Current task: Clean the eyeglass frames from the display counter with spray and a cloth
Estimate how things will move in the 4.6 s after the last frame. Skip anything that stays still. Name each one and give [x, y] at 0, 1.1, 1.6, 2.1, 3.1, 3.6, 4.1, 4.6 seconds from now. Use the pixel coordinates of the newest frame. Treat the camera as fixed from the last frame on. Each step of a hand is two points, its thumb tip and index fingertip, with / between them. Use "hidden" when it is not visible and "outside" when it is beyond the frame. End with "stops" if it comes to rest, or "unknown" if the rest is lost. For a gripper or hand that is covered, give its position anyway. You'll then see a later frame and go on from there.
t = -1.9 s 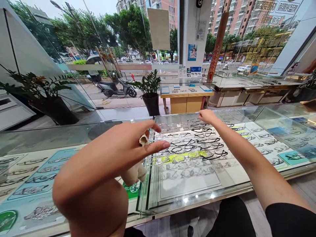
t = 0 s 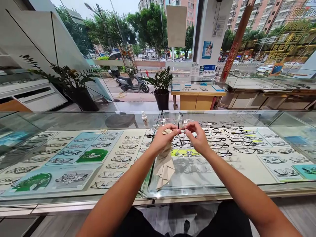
black half-rim eyeglasses: [181, 129] [184, 129] [181, 131] [194, 124] [196, 118] [202, 121] [200, 123] [201, 119]
beige cleaning cloth: [164, 165] [164, 164] [162, 164] [162, 160] [165, 167] [160, 154] stops
left hand: [183, 131]/[179, 131] [177, 130]/[174, 132] [165, 127]/[163, 130] [160, 118]/[158, 122] [180, 133]/[183, 128] [151, 116]/[141, 114] [137, 114]/[146, 118] [152, 114]/[148, 112]
right hand: [185, 130]/[185, 129] [190, 133]/[192, 135] [192, 136]/[194, 138] [198, 123]/[199, 127] [200, 123]/[199, 124] [204, 121]/[204, 121] stops

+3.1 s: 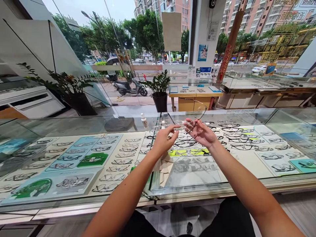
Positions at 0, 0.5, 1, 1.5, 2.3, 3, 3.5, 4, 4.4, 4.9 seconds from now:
black half-rim eyeglasses: [194, 117] [199, 119] [197, 121] [198, 118] [193, 122] [186, 132] [189, 124] stops
beige cleaning cloth: [165, 165] [160, 154] [160, 156] [159, 154] [166, 159] [166, 159] [167, 163] [156, 154] [145, 156] [146, 158]
small white spray bottle: [144, 120] [144, 120] [143, 122] [143, 115] [171, 128] [172, 134] [180, 142] [135, 113] [137, 125] [139, 127]
left hand: [178, 132]/[181, 127] [150, 117]/[141, 116] [137, 115]/[146, 119] [152, 115]/[148, 114] [173, 125]/[175, 126] [178, 126]/[172, 137] [189, 142]/[178, 146] [140, 113]/[140, 115] [143, 127]/[139, 127] [146, 130]/[141, 128]
right hand: [197, 121]/[196, 122] [201, 119]/[201, 120] [198, 121]/[198, 122] [200, 119]/[199, 121] [190, 126]/[191, 128] [184, 136]/[185, 138] [188, 129]/[189, 132] [191, 126]/[191, 128] stops

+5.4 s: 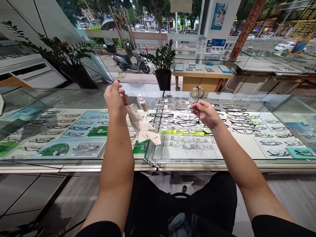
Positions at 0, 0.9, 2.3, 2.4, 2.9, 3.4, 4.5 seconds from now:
black half-rim eyeglasses: [197, 101] [201, 101] [202, 96] [201, 96] [200, 98] [201, 98] [194, 97]
beige cleaning cloth: [155, 132] [177, 127] [184, 127] [185, 128] [192, 129] [193, 129] [190, 128]
right hand: [196, 104]/[196, 107] [207, 110]/[204, 114] [201, 100]/[199, 103] [200, 100]/[197, 103] [196, 101]/[194, 105] [197, 102]/[195, 106] [193, 104]/[189, 106]

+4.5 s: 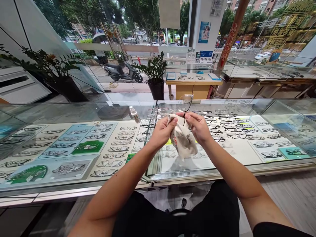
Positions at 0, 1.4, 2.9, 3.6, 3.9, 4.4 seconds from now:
black half-rim eyeglasses: [186, 109] [177, 119] [177, 131] [178, 134] [177, 127] [182, 120]
beige cleaning cloth: [184, 140] [169, 132] [167, 139] [167, 134] [170, 135] [161, 124]
left hand: [180, 120]/[182, 122] [170, 113]/[168, 124] [170, 114]/[171, 127] [178, 122]/[171, 124] [170, 112]/[170, 122] [151, 103]/[158, 107]
right hand: [185, 116]/[181, 117] [181, 127]/[182, 131] [176, 133]/[175, 135] [175, 133]/[173, 135] [177, 129]/[177, 132] [183, 120]/[182, 126]

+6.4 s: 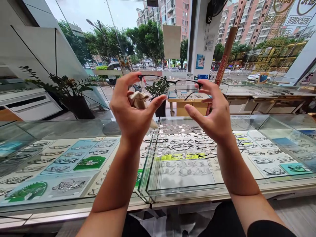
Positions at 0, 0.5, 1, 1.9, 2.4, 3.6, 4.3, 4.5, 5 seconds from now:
black half-rim eyeglasses: [171, 88] [172, 90] [177, 89] [175, 91] [173, 92] [177, 91] [177, 91] [176, 91] [173, 92]
beige cleaning cloth: [140, 103] [144, 103] [146, 104] [147, 103] stops
left hand: [166, 100]/[145, 78] [169, 101]/[151, 79] [168, 102]/[155, 81] [168, 101]/[156, 86] [167, 101]/[157, 83] [169, 101]/[159, 88] [170, 101]/[160, 88] [170, 102]/[159, 89] [169, 102]/[156, 88]
right hand: [188, 109]/[196, 83] [187, 106]/[197, 84] [192, 103]/[201, 83] [192, 103]/[197, 86] [189, 103]/[193, 90] [191, 101]/[195, 86] [192, 101]/[196, 86] [192, 102]/[195, 86] [190, 103]/[192, 88]

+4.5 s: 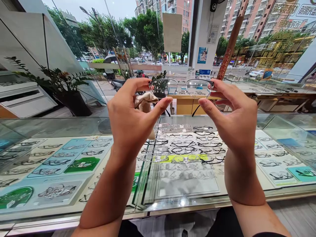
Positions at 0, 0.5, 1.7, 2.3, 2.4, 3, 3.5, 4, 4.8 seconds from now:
black half-rim eyeglasses: [181, 86] [177, 87] [180, 85] [173, 81] [174, 81] [180, 86] [182, 85] [182, 88] [177, 85]
beige cleaning cloth: [146, 103] [143, 103] [147, 102] [144, 100] [144, 100] [147, 102] [146, 103] [153, 106] hidden
left hand: [172, 101]/[156, 83] [171, 101]/[153, 82] [170, 104]/[154, 77] [166, 96]/[142, 66] [166, 97]/[142, 68] [169, 102]/[146, 69] [171, 99]/[152, 73] [173, 101]/[155, 72] unknown
right hand: [202, 101]/[207, 80] [199, 102]/[202, 83] [199, 101]/[206, 79] [194, 98]/[203, 74] [198, 95]/[203, 75] [218, 83]/[206, 79] [218, 85]/[206, 81] [215, 85]/[206, 82] [215, 84]/[204, 85]

